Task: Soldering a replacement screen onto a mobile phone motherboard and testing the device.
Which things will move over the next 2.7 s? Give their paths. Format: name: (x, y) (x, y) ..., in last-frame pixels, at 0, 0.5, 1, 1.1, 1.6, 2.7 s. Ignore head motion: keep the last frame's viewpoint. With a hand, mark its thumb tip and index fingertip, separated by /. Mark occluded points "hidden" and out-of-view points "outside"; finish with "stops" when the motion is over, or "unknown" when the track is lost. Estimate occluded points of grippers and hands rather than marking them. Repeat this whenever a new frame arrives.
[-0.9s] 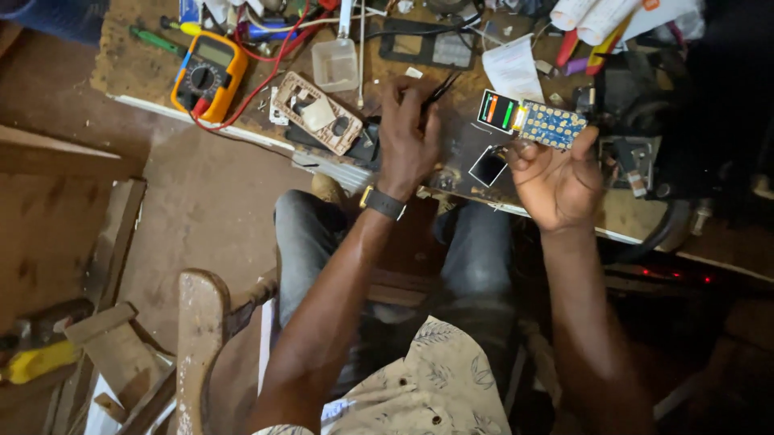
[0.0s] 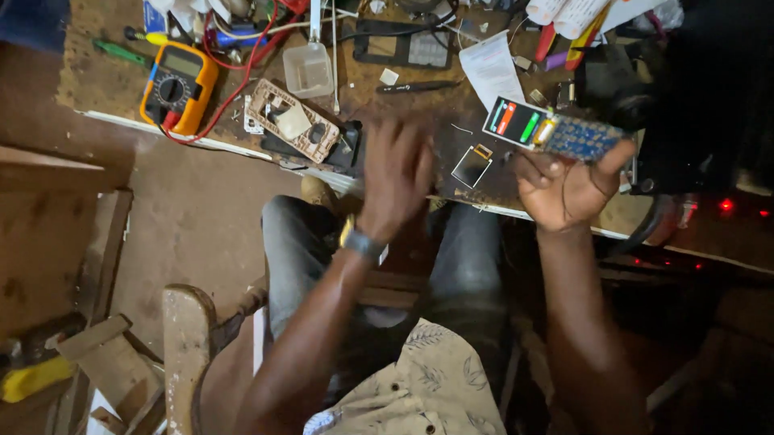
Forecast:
blue phone motherboard with lit screen: (556, 133) (509, 124) (482, 130) (489, 132) (491, 137) (496, 139)
left hand: (427, 145)/(425, 140) (463, 200)/(471, 186) (474, 191)/(477, 162) (457, 190)/(452, 152) (453, 185)/(441, 136) (439, 179)/(433, 138)
right hand: (628, 150)/(575, 131) (576, 135)/(538, 119) (549, 136)/(491, 156) (554, 136)/(505, 137) (557, 143)/(515, 127) (567, 143)/(516, 120)

